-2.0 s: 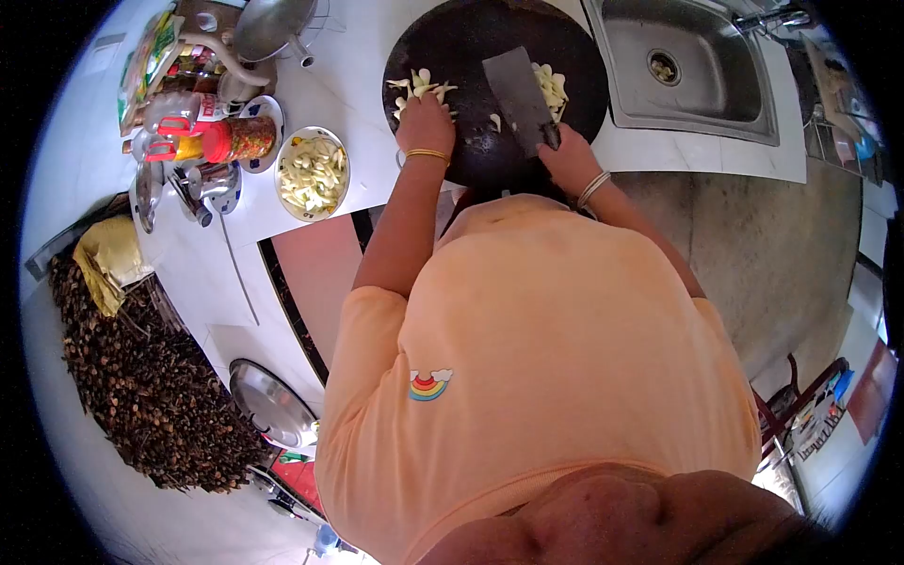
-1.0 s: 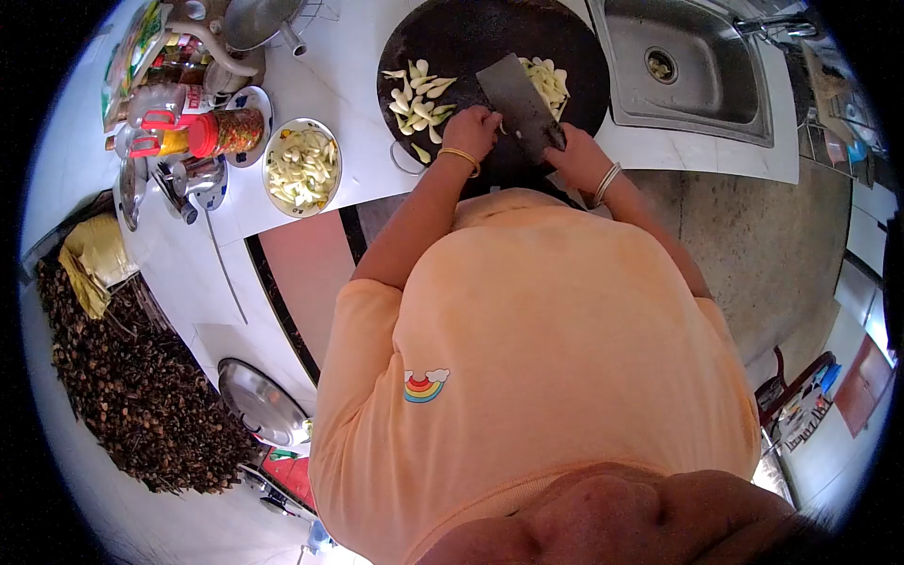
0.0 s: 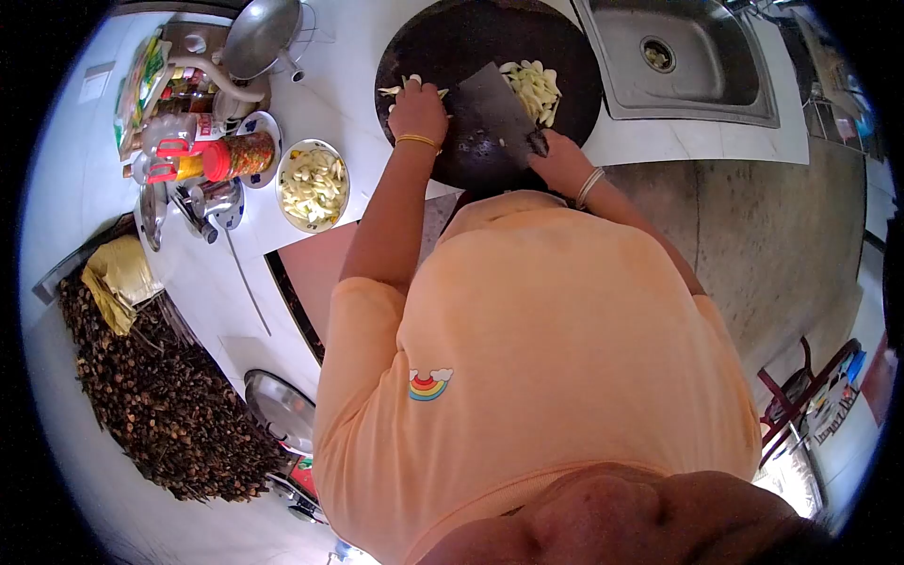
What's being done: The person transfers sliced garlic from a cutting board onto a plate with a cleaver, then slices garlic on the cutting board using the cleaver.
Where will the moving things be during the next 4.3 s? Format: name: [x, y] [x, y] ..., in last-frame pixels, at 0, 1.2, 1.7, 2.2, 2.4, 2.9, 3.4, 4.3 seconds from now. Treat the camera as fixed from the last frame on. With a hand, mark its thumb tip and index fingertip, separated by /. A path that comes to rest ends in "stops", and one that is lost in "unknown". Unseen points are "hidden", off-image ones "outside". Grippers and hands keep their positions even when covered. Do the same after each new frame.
steel cleaver: [503, 116] [514, 116] [512, 106] [513, 114] [510, 114] [514, 98] [515, 104] [505, 106]
peeled garlic clove: hidden hidden hidden hidden hidden hidden [474, 103] [489, 118]
left hand: [439, 102]/[430, 99] [496, 127]/[487, 136] [498, 127]/[488, 136] [494, 127]/[488, 136] [494, 127]/[488, 136] [472, 117]/[464, 119] [476, 111]/[465, 113] [492, 119]/[483, 126]

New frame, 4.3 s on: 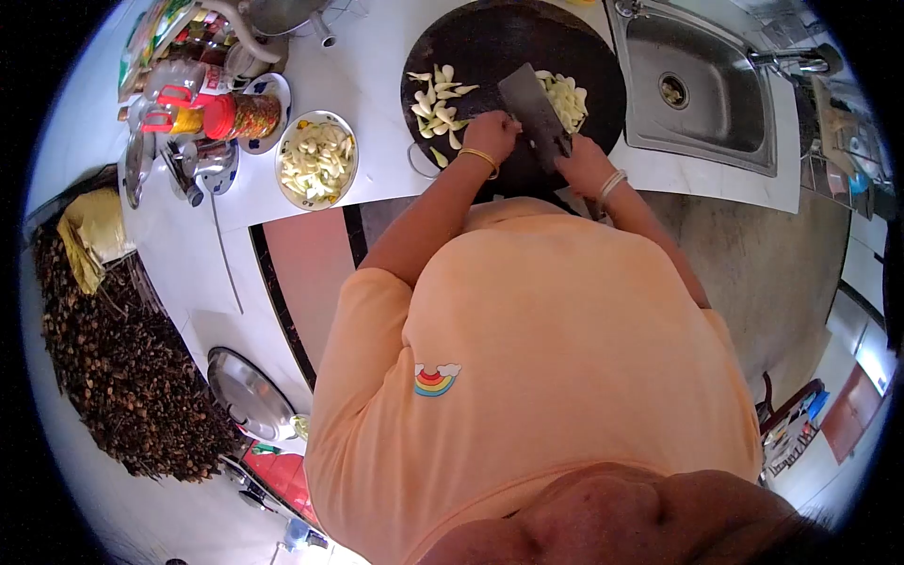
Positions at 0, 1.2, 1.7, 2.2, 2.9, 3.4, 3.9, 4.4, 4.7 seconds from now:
peeled garlic clove: hidden [525, 147] [518, 127] [518, 128] hidden hidden hidden hidden hidden
left hand: [518, 125]/[507, 130] [526, 138]/[501, 136] [522, 130]/[509, 136] [519, 127]/[505, 130] [517, 127]/[502, 126] [519, 136]/[506, 137] [520, 134]/[506, 136] [467, 124]/[458, 119] [518, 131]/[503, 135]
right hand: [556, 163]/[564, 159] [556, 165]/[566, 156] [557, 163]/[569, 154] [546, 150]/[557, 141] [552, 159]/[563, 153] [563, 171]/[572, 164] [548, 166]/[559, 162] [550, 167]/[559, 163] [555, 158]/[567, 150]

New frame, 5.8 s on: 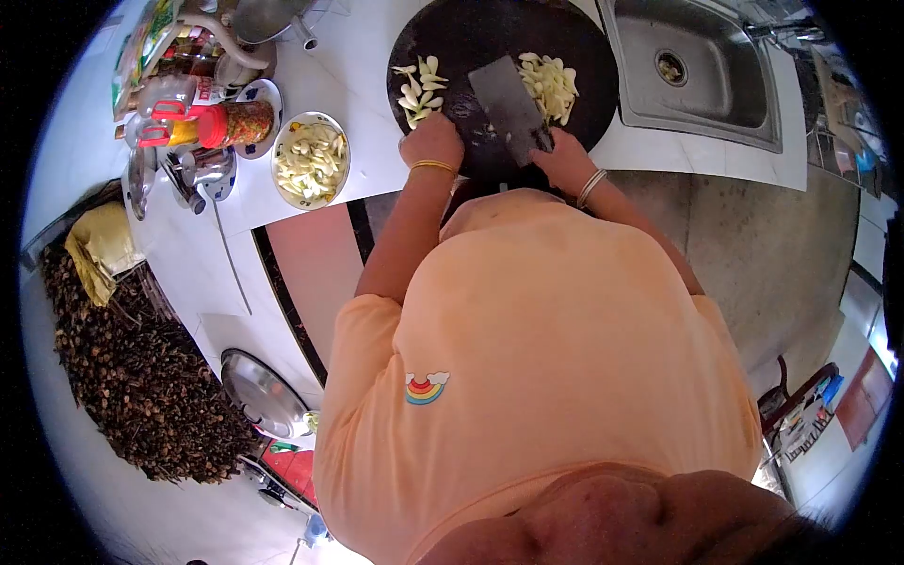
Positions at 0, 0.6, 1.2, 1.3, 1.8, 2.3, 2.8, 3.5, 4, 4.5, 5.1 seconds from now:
steel cleaver: [510, 109] [518, 108] [514, 109] [513, 108] [525, 96] [521, 103] [521, 113] [524, 104] [510, 112] [521, 113] [521, 96]
peeled garlic clove: [429, 149] [429, 149] [429, 149] [429, 149] [463, 140] [496, 133] [500, 130] [495, 122] hidden hidden hidden
peeled garlic clove: hidden hidden hidden hidden hidden hidden hidden hidden [456, 118] [490, 117] [497, 115]
left hand: [456, 125]/[439, 132] [502, 125]/[487, 134] [501, 125]/[493, 136] [500, 125]/[493, 136] [443, 122]/[427, 132] [497, 131]/[486, 139] [505, 134]/[497, 145] [494, 124]/[483, 131] [463, 123]/[447, 121] [501, 125]/[486, 132] [492, 119]/[479, 123]

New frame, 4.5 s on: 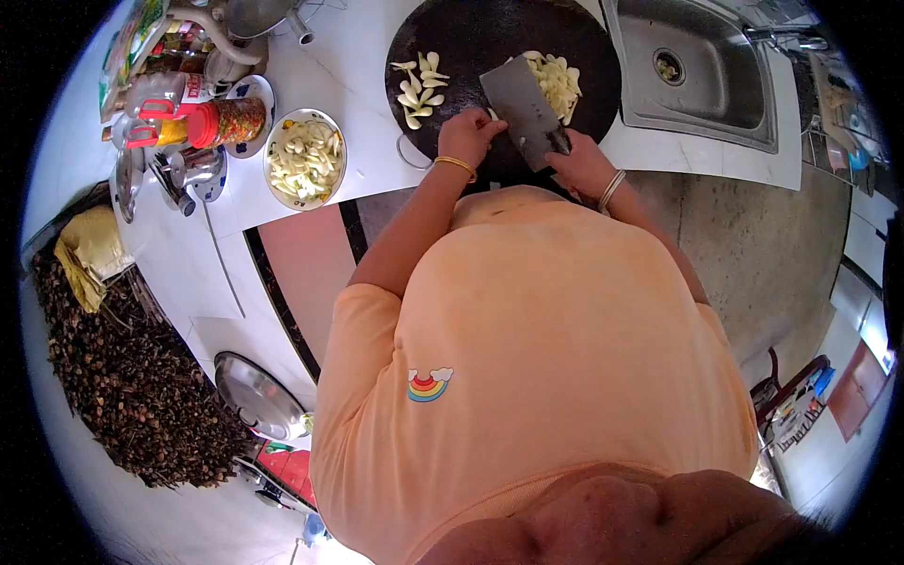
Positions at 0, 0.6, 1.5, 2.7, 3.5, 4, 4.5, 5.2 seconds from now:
steel cleaver: [525, 113] [526, 95] [527, 109] [515, 105] [523, 111] stops
left hand: [504, 124]/[488, 130] [495, 118]/[481, 122] [504, 114]/[494, 128] [501, 117]/[491, 126] [480, 116]/[467, 118] [502, 115]/[493, 125] [501, 106]/[492, 125] [494, 114]/[484, 123]
right hand: [547, 160]/[555, 159] [535, 139]/[545, 138] [547, 156]/[557, 149] [539, 143]/[550, 138] [546, 152]/[554, 147] [551, 155]/[560, 147] [545, 150]/[555, 142] [547, 157]/[555, 151]

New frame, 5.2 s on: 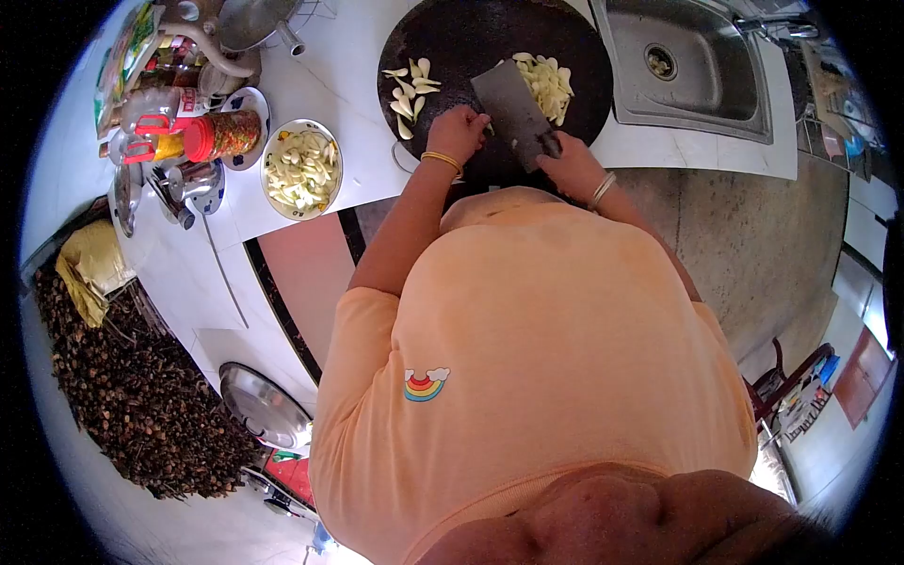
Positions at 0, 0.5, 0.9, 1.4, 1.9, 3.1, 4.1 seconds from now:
peeled garlic clove: [404, 129] [404, 129] [404, 129] [439, 132] [489, 111] [489, 118] hidden
left hand: [487, 118]/[477, 127] [486, 119]/[480, 127] [486, 122]/[473, 123] [448, 140]/[433, 147] [496, 122]/[483, 126] [493, 121]/[488, 130] [438, 94]/[431, 90]

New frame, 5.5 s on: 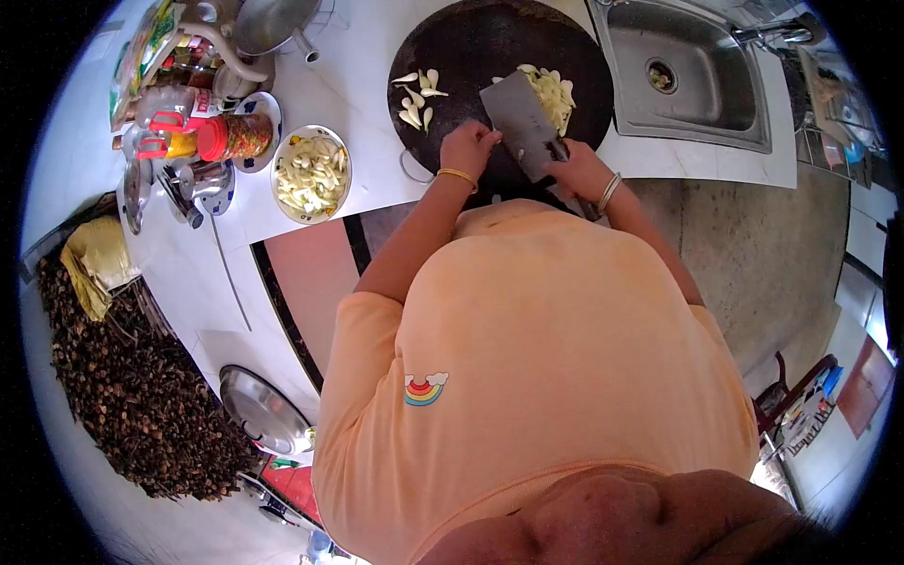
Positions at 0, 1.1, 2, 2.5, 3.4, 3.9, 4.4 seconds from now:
peeled garlic clove: [432, 93] hidden [493, 133] [496, 130] [492, 137] [498, 132] hidden
peeled garlic clove: [427, 117] [427, 117] [427, 117] [427, 117] [427, 117] [460, 127] [492, 139]
left hand: [499, 136]/[487, 140] [458, 98]/[448, 95] [500, 139]/[488, 151] [498, 137]/[489, 144] [494, 141]/[486, 143] [436, 116]/[425, 114] [490, 136]/[481, 144]

